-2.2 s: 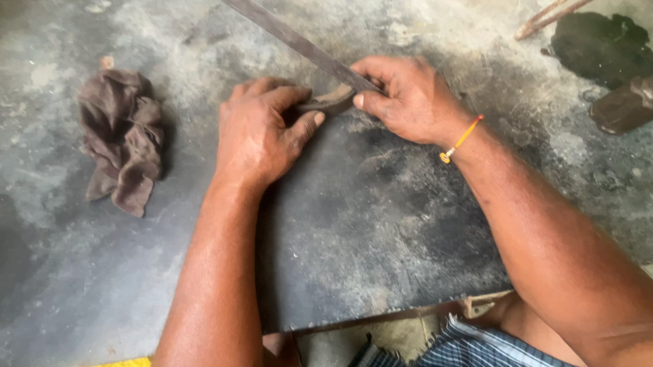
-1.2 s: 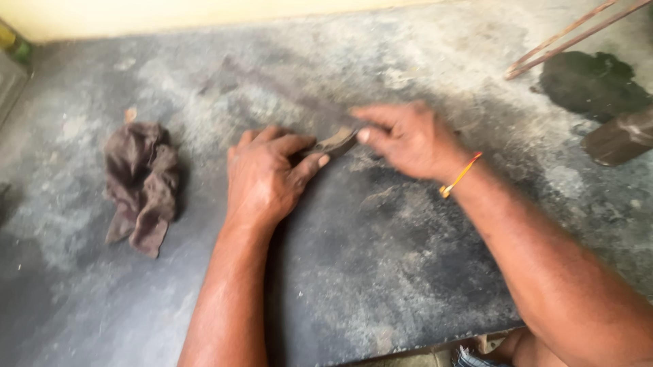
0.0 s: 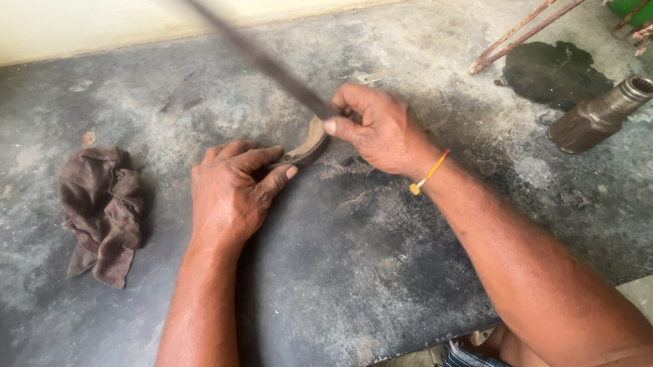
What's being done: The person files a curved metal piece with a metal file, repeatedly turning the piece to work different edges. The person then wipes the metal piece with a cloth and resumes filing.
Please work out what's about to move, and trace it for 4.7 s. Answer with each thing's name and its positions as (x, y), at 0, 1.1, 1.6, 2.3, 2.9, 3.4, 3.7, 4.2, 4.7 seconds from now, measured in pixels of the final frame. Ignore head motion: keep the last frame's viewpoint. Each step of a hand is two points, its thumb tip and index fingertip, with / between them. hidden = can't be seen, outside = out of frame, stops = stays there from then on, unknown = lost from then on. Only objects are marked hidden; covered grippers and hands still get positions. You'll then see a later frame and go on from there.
long flat metal file blade: (260, 58) (379, 69) (390, 76) (388, 73) (392, 74) (370, 88) (369, 85) (381, 79) (403, 57)
right hand: (333, 126)/(342, 128) (340, 96)/(343, 99) (359, 90)/(362, 88) (351, 95)/(352, 93) (353, 91)/(354, 90) (339, 105)/(343, 102) (333, 109)/(336, 108) (336, 109)/(341, 104) (348, 97)/(352, 95)

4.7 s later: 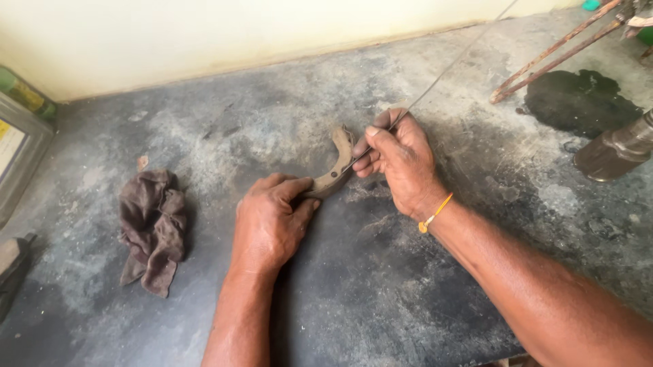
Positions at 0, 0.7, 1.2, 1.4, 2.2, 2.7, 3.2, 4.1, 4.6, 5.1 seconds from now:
long flat metal file blade: (424, 93) (419, 96) (401, 106) (405, 106) (400, 112) (398, 113) (405, 111) (400, 114) stops
left hand: (314, 203)/(309, 181) (323, 203)/(314, 184) (326, 203)/(315, 186) (330, 196)/(318, 182) (335, 204)/(326, 185) stops
right hand: (373, 129)/(376, 127) (368, 131)/(371, 130) (348, 151)/(351, 150) (353, 142)/(357, 143) (355, 143)/(359, 143) (352, 145)/(357, 145) (356, 144)/(360, 146) (352, 146)/(356, 148) (344, 152)/(352, 151) (354, 142)/(360, 140)

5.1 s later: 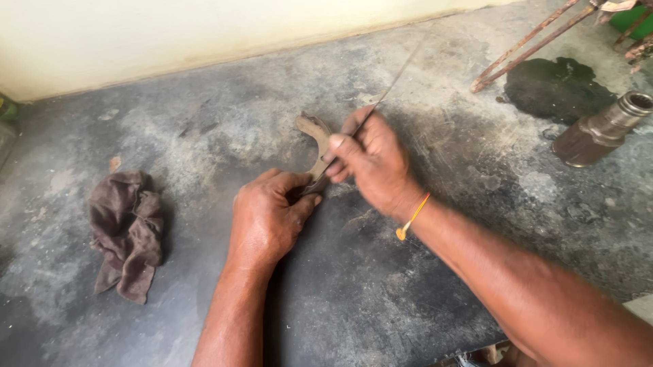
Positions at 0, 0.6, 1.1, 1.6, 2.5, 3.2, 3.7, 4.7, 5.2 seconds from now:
long flat metal file blade: (377, 104) (403, 86) (393, 95) (388, 100) (449, 68) (433, 64) (412, 74) (431, 70) (425, 76)
curved metal brake shoe: (321, 161) (325, 159) (325, 158) (323, 162) (322, 170) (323, 167) (316, 173) (316, 178) (313, 179)
left hand: (318, 199)/(311, 181) (317, 200)/(307, 179) (316, 199)/(308, 178) (314, 200)/(308, 179) (299, 199)/(298, 171) (312, 188)/(307, 171) (312, 190)/(305, 171) (295, 202)/(284, 170) (303, 199)/(291, 172)
right hand: (335, 135)/(342, 133) (357, 121)/(357, 124) (345, 129)/(349, 132) (355, 125)/(357, 121) (372, 119)/(370, 105) (369, 120)/(359, 109) (344, 142)/(336, 140) (366, 127)/(360, 111) (356, 133)/(349, 125)

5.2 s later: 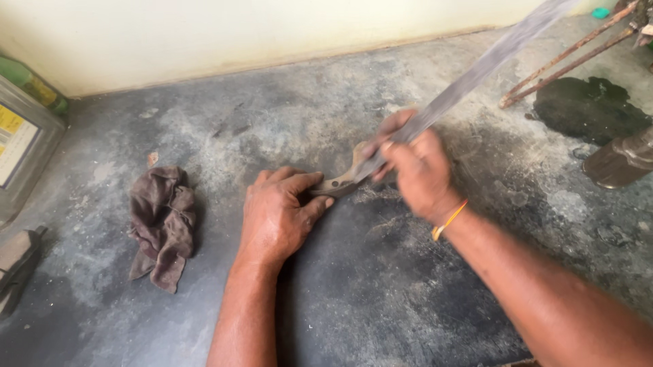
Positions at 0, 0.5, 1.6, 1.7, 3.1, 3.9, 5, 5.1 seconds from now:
long flat metal file blade: (459, 90) (444, 88) (443, 93) (458, 88) (448, 90) (437, 93) (433, 100) (434, 98)
right hand: (387, 142)/(380, 134) (378, 147)/(372, 136) (377, 147)/(372, 136) (386, 138)/(380, 127) (379, 144)/(374, 133) (376, 150)/(369, 139) (365, 159)/(359, 148) (368, 151)/(362, 147)

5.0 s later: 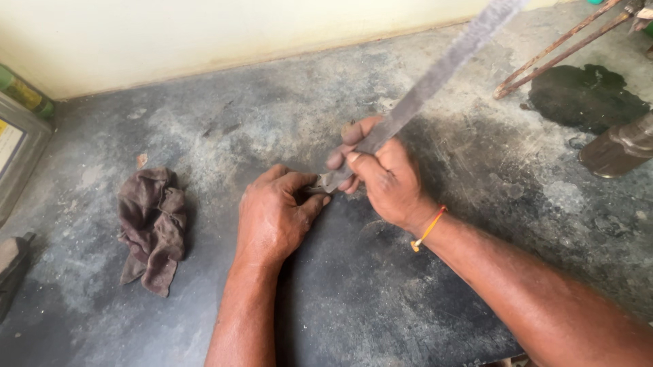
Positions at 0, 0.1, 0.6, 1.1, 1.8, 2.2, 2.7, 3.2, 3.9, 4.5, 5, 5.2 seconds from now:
long flat metal file blade: (422, 92) (424, 90) (444, 84) (416, 93) (428, 89) (425, 93) (416, 95) (422, 96) (409, 92) (460, 74) (455, 70) (444, 74)
curved metal brake shoe: (323, 182) (326, 181) (334, 177) (330, 171) (328, 176) (330, 174) (332, 172) (330, 171) (329, 169) (343, 161) stops
left hand: (327, 199)/(314, 179) (326, 200)/(314, 180) (327, 200)/(314, 183) (331, 197)/(314, 186) (334, 200)/(316, 189) (329, 206)/(309, 192) (331, 204)/(312, 192) (330, 205)/(312, 195) (330, 203)/(311, 192) (332, 206)/(314, 192) stops
right hand: (355, 155)/(348, 143) (358, 146)/(352, 142) (372, 137)/(366, 125) (346, 161)/(339, 149) (346, 159)/(340, 145) (361, 148)/(355, 131) (352, 154)/(347, 141) (353, 152)/(346, 142) (349, 154)/(340, 146) (391, 124)/(387, 113) (382, 133)/(378, 119) (373, 136)/(369, 125)

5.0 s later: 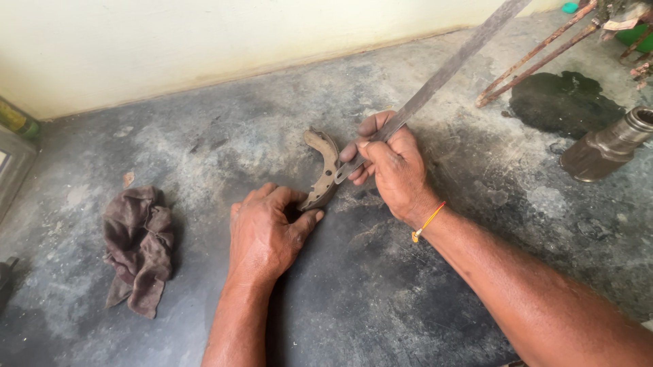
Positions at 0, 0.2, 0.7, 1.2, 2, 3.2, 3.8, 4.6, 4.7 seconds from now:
long flat metal file blade: (435, 84) (425, 87) (441, 83) (433, 88) (418, 101) (430, 98) (408, 105) (461, 113) (440, 140)
curved metal brake shoe: (329, 171) (329, 172) (330, 172) (322, 171) (315, 172) (317, 172) (317, 169) (305, 172) (308, 173)
left hand: (321, 219)/(304, 204) (321, 217)/(304, 202) (321, 218)/(304, 203) (322, 220)/(302, 209) (321, 218)/(301, 206) (322, 218)/(301, 205) (316, 219)/(303, 206) (314, 209)/(289, 176) (303, 210)/(293, 184)
right hand: (368, 146)/(363, 132) (359, 149)/(355, 139) (370, 141)/(367, 129) (363, 149)/(359, 138) (344, 168)/(341, 162) (355, 158)/(350, 151) (341, 172)/(336, 168) (345, 149)/(342, 138) (347, 141)/(340, 129)

